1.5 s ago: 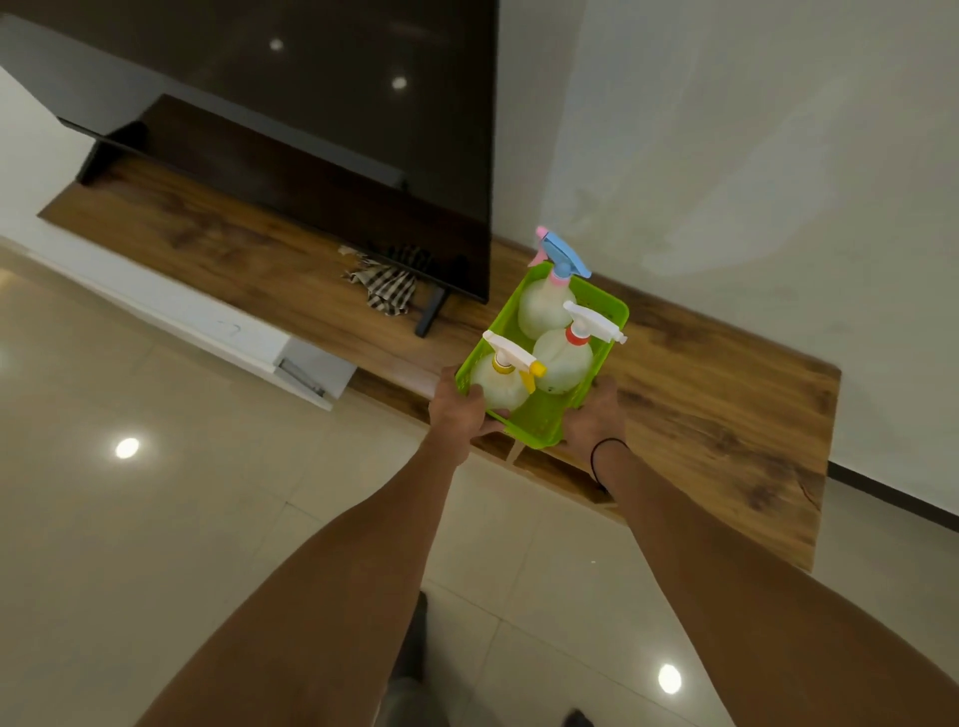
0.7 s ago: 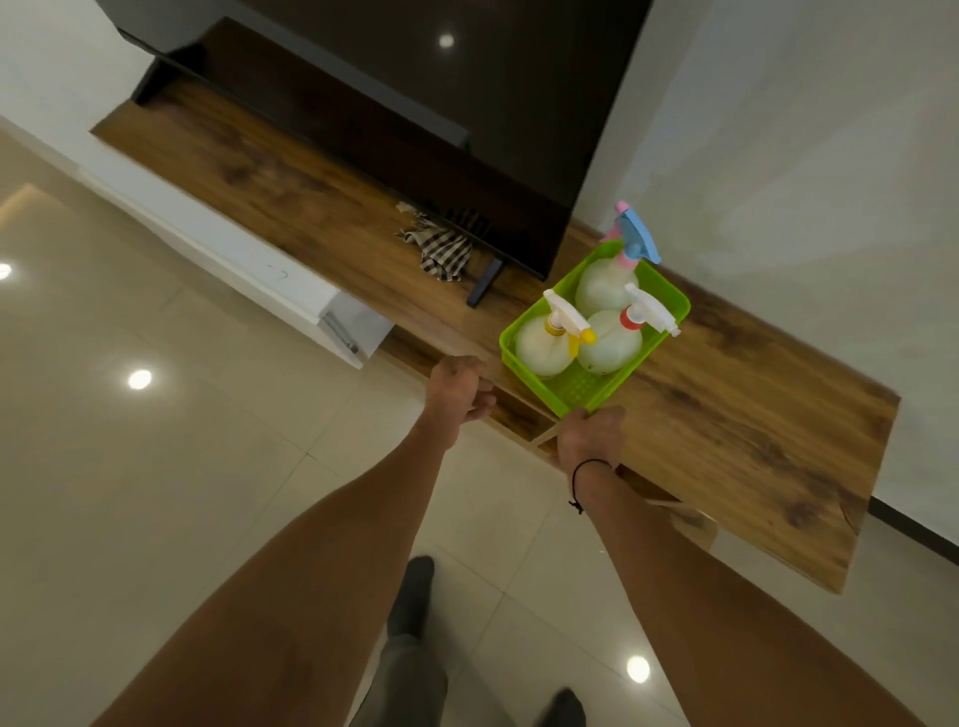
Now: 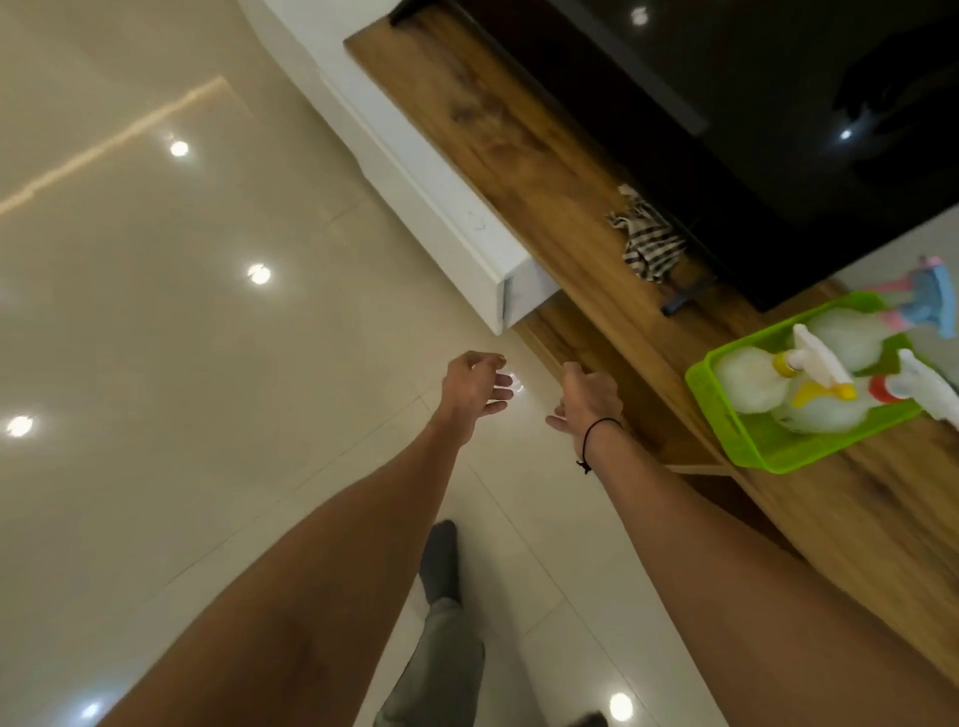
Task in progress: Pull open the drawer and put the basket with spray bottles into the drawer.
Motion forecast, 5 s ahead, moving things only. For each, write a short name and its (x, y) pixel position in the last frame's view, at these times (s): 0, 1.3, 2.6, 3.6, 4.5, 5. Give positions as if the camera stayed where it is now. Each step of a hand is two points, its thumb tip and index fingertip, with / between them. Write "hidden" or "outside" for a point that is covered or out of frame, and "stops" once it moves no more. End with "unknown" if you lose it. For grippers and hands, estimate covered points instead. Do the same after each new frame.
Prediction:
white drawer: (420, 225) (419, 204) (370, 229) (352, 238) (347, 254) (347, 254)
left hand: (495, 363)/(502, 363) (460, 282)/(452, 287) (362, 368)/(354, 358) (334, 383)/(322, 388) (454, 370)/(462, 382) (673, 419)/(664, 426)
right hand: (569, 374)/(567, 387) (480, 307)/(491, 289) (377, 342)/(376, 372) (335, 358)/(337, 384) (463, 338)/(454, 355) (704, 368)/(690, 391)

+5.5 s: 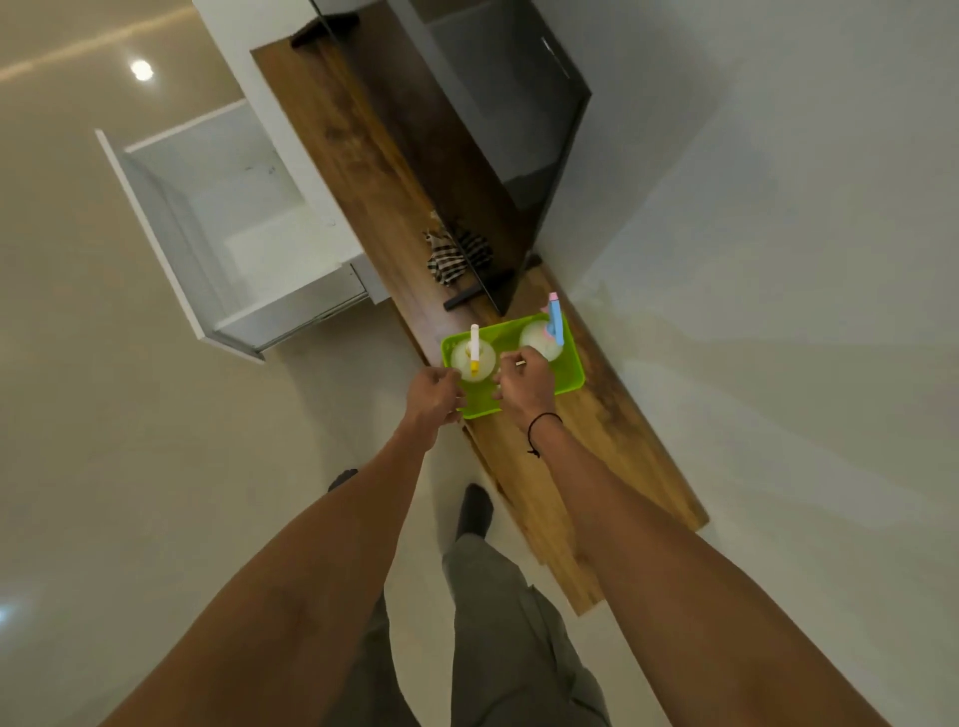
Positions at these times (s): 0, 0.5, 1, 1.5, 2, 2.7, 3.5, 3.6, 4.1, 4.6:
green basket with spray bottles: (511, 364) (510, 367) (510, 368) (478, 381) (375, 361) (238, 277) (163, 148) (152, 136) (134, 133) (155, 157)
left hand: (453, 373)/(457, 378) (456, 372)/(436, 364) (475, 378)/(451, 365) (410, 390)/(404, 368) (296, 362)/(295, 340) (165, 270)/(181, 243) (131, 182)/(141, 166) (131, 181)/(133, 167) (171, 205)/(164, 199) (212, 236)/(199, 220)
right hand: (505, 358)/(500, 366) (567, 345)/(576, 342) (556, 337)/(555, 326) (531, 379)/(538, 369) (428, 360)/(433, 361) (295, 308)/(300, 305) (249, 220)/(262, 210) (241, 215)/(257, 203) (230, 229)/(244, 215) (247, 247)/(258, 240)

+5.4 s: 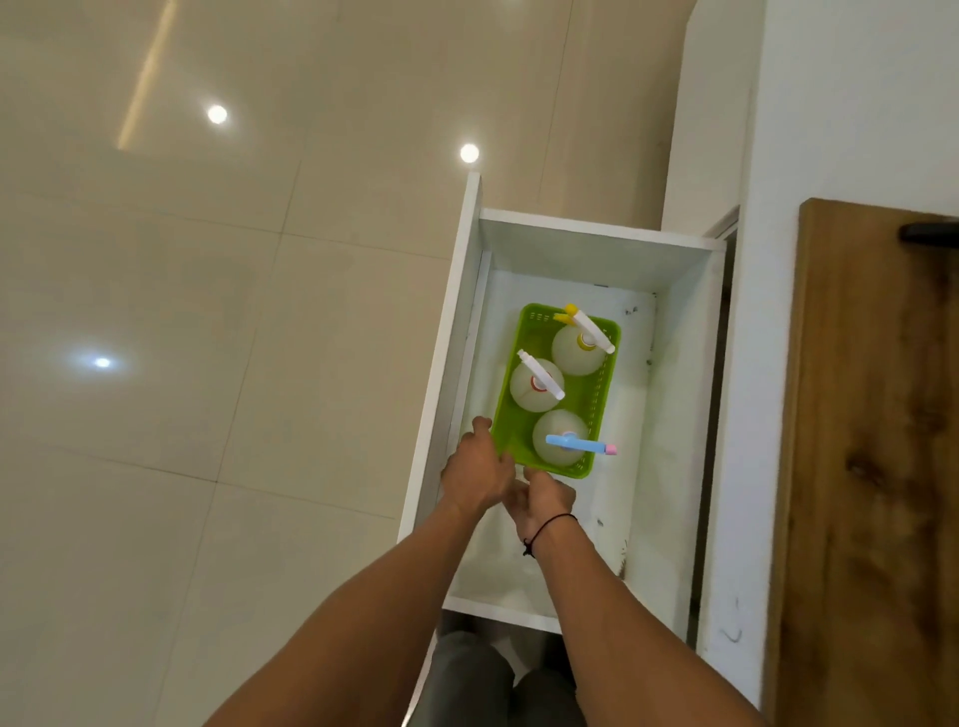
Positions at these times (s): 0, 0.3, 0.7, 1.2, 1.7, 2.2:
green basket with spray bottles: (556, 390) (573, 494) (573, 494) (573, 494) (573, 494) hidden
white drawer: (566, 420) (566, 420) (564, 414) (602, 415) (655, 428) (681, 433)
left hand: (506, 452)/(486, 422) (470, 453)/(461, 437) (445, 523)/(411, 454) (495, 542)/(489, 480) (598, 589)/(601, 560) (698, 639)/(693, 606)
right hand: (520, 480)/(525, 472) (523, 479)/(521, 471) (455, 464)/(470, 426) (505, 483)/(495, 464) (588, 493)/(591, 484) (669, 516)/(672, 501)

